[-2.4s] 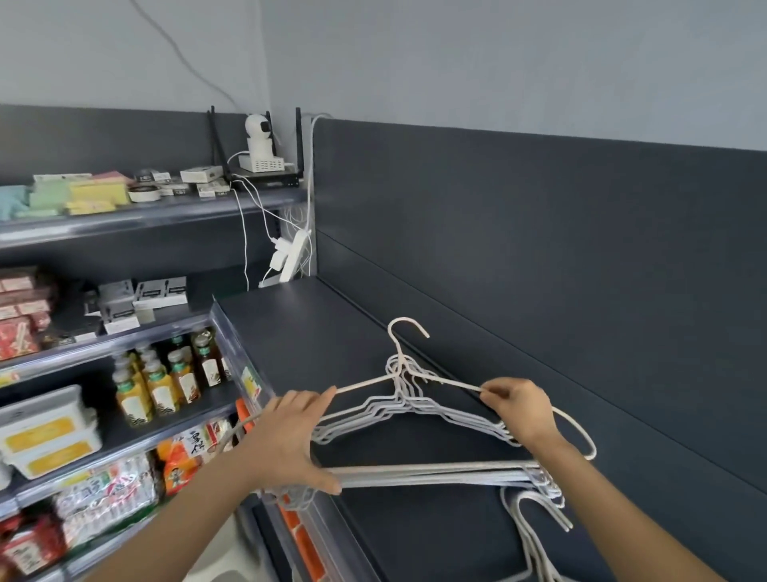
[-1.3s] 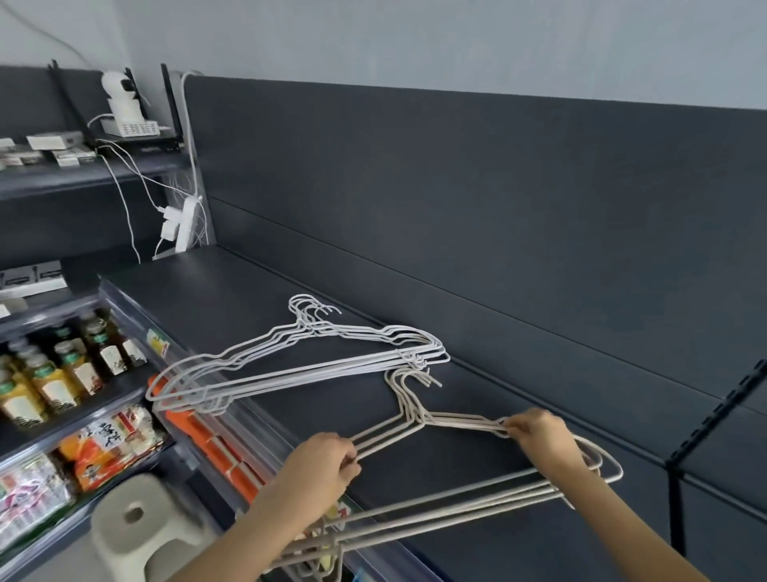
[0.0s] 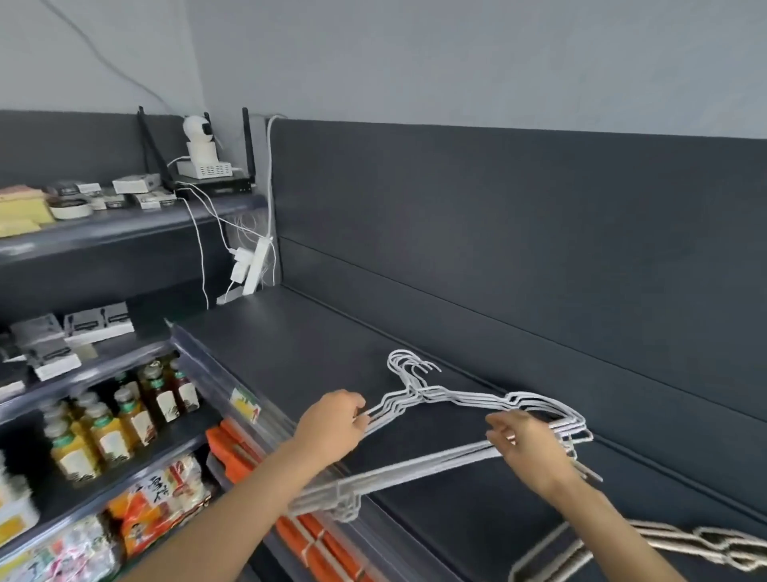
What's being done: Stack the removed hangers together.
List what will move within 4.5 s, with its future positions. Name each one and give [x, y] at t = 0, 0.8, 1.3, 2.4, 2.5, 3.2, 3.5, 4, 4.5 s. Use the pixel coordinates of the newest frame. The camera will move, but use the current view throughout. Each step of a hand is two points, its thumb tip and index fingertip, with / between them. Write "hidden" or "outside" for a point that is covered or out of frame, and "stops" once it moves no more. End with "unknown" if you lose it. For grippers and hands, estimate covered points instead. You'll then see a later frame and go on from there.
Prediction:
stack of white hangers: [419, 432] [412, 403] [391, 358] [412, 356] [411, 356] [405, 355] [388, 342] [364, 313] [360, 318]
left hand: [364, 409]/[362, 405] [353, 373]/[360, 380] [342, 312]/[346, 311] [358, 310]/[371, 291] [358, 310]/[371, 291] [358, 305]/[367, 299] [340, 292]/[349, 287] [320, 269]/[328, 263] [314, 271]/[320, 268]
right hand: [490, 430]/[486, 419] [461, 373]/[471, 353] [414, 336]/[432, 314] [424, 359]/[438, 330] [429, 360]/[438, 329] [391, 312]/[431, 315] [365, 297]/[405, 301] [336, 269]/[376, 276] [341, 276]/[364, 275]

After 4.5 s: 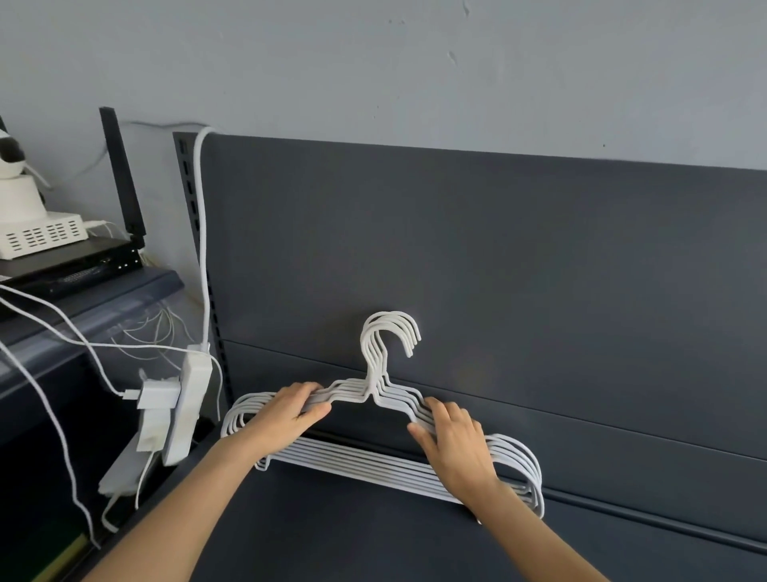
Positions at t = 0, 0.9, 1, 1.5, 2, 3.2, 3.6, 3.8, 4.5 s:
left hand: [327, 402]/[322, 386] [455, 478]/[436, 442] [508, 506]/[490, 468] outside outside outside outside outside outside
right hand: [407, 416]/[424, 393] [575, 497]/[582, 449] [656, 546]/[658, 488] outside outside outside outside outside outside

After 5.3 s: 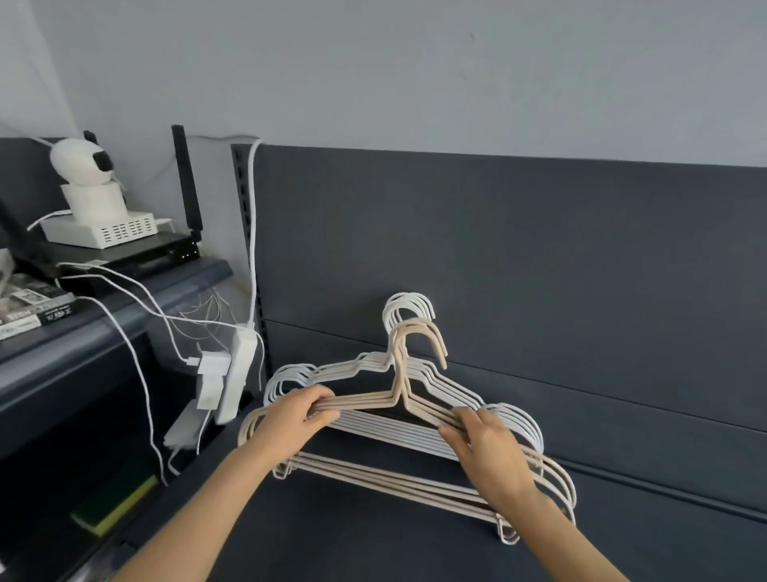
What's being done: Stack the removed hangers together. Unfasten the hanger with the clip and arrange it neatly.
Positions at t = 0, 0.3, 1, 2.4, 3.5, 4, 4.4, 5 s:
stack of beige hangers: [401, 442] [389, 420] [389, 423] outside hidden hidden hidden hidden
left hand: [337, 412]/[339, 401] [333, 398]/[334, 383] [336, 408]/[325, 369] outside outside unknown
right hand: [440, 418]/[449, 402] [429, 404]/[438, 388] [442, 452]/[455, 410] outside unknown

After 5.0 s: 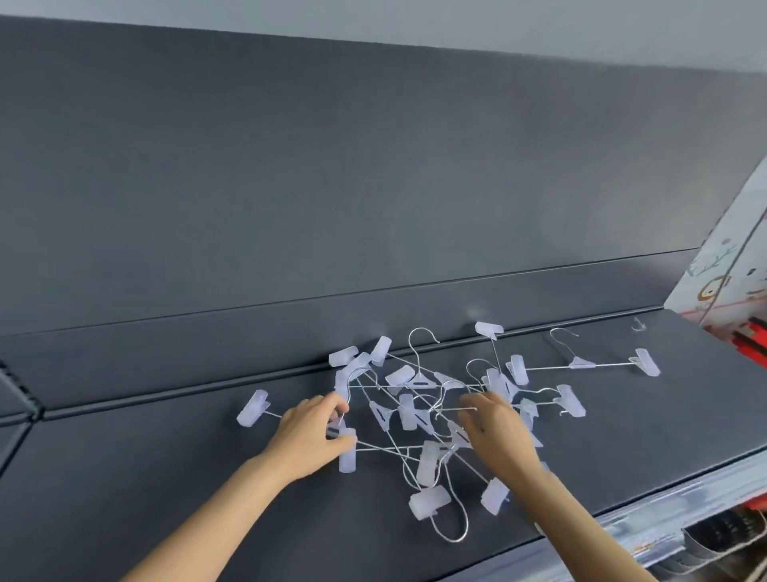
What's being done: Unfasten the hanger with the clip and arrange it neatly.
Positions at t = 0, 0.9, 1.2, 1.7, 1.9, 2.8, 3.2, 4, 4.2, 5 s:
wire hanger with white clips: [336, 428] [337, 388] [290, 408] [251, 494] [256, 494] [279, 453] [314, 446] [247, 467] stops
wire hanger with white clips: hidden [399, 381] [353, 396] [291, 445] [301, 442] [326, 434] [330, 446] [286, 438] stops
wire hanger with white clips: [381, 415] [381, 415] [381, 415] [381, 415] [381, 415] [381, 415] [381, 415] [381, 415] [381, 415] [366, 421]
left hand: [353, 428]/[348, 413] [333, 332]/[345, 343] [292, 348]/[308, 358] [294, 404]/[305, 375] [302, 398]/[319, 385] [308, 400]/[308, 422] [358, 414]/[371, 415] [278, 406]/[295, 404] [276, 411]/[293, 406] [286, 406]/[299, 410]
right hand: [465, 409]/[460, 398] [428, 337]/[422, 343] [365, 329]/[358, 343] [305, 406]/[292, 415] [327, 409]/[315, 417] [432, 441]/[432, 456] [440, 465]/[419, 459] [412, 425]/[430, 437] [417, 424]/[416, 415] [393, 423]/[405, 436]

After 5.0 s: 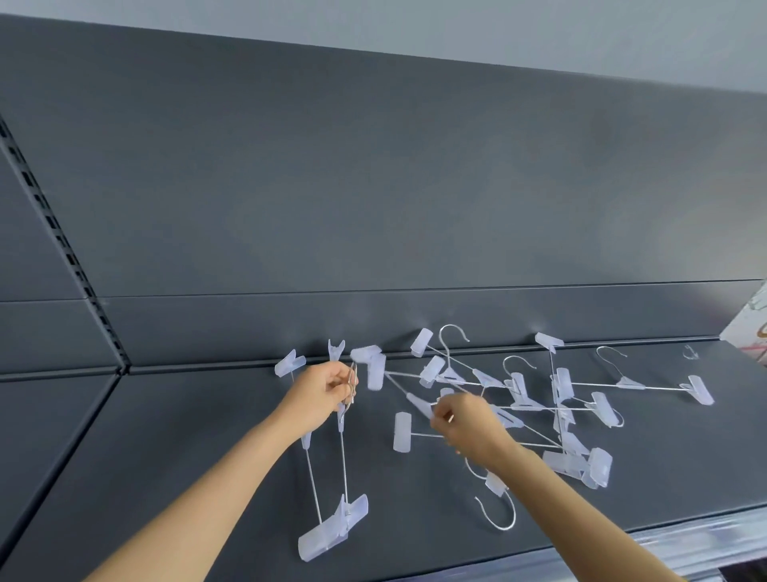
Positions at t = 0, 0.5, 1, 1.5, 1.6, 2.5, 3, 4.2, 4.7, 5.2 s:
wire hanger with white clips: [306, 439] [282, 450] [298, 449] [308, 438] [303, 438] [300, 427] [267, 452] [265, 424] [247, 419] [263, 437]
wire hanger with white clips: [342, 418] [320, 425] [331, 429] [338, 416] [334, 418] [316, 423] [301, 442] [286, 420] [267, 406] [274, 411]
wire hanger with white clips: hidden [485, 418] [531, 409] [453, 392] [434, 392] [393, 395] [344, 425] [291, 413] [264, 399] [269, 406]
wire hanger with white clips: [449, 377] [449, 377] [449, 377] [449, 377] [449, 379] [444, 395] [443, 400] [377, 311] [369, 312] [405, 323]
wire hanger with white clips: [419, 406] [399, 429] stops
left hand: [342, 386]/[355, 390] [322, 395]/[338, 395] [342, 395]/[362, 392] [341, 384]/[354, 385] [334, 383]/[350, 375] [336, 365]/[342, 368] [305, 388]/[321, 375] [285, 371]/[292, 365] [265, 360]/[267, 360] [271, 357]/[270, 358]
right hand: [438, 415]/[448, 429] [455, 408]/[455, 404] [517, 384]/[505, 386] [443, 341]/[440, 341] [426, 345]/[423, 345] [406, 350]/[398, 352] [451, 380]/[446, 388] [403, 315]/[411, 316] [396, 314]/[393, 309] [418, 331]/[407, 327]

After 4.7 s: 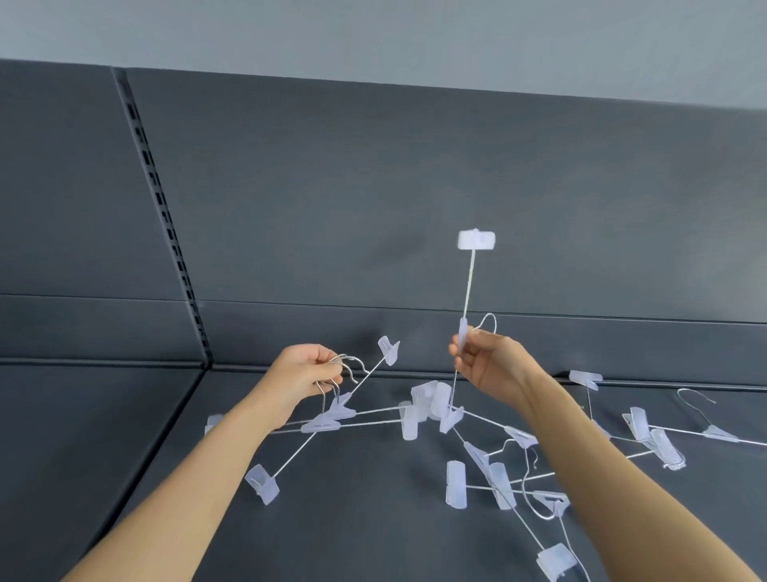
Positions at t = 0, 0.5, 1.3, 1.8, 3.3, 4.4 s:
wire hanger with white clips: [320, 424] [333, 442] [316, 441] [297, 426] [298, 440] [337, 453]
wire hanger with white clips: [338, 413] [344, 418] [327, 426] [309, 413] [310, 419] [345, 430]
wire hanger with white clips: [336, 406] [339, 413] [325, 417] [300, 413] [304, 416] [339, 428]
wire hanger with white clips: [463, 334] [491, 345] [433, 389] [345, 428] [336, 426] [365, 443]
wire hanger with white clips: [477, 457] [477, 457] [477, 457] [477, 457] [462, 413] [383, 461]
left hand: [338, 369]/[341, 369] [343, 367]/[343, 368] [331, 369]/[329, 380] [308, 356]/[312, 371] [309, 379]/[315, 375] [351, 382]/[356, 384]
right hand: [463, 336]/[462, 330] [483, 355]/[473, 350] [428, 368]/[416, 368] [344, 405]/[339, 409] [476, 418]/[464, 420] [390, 452]/[373, 439]

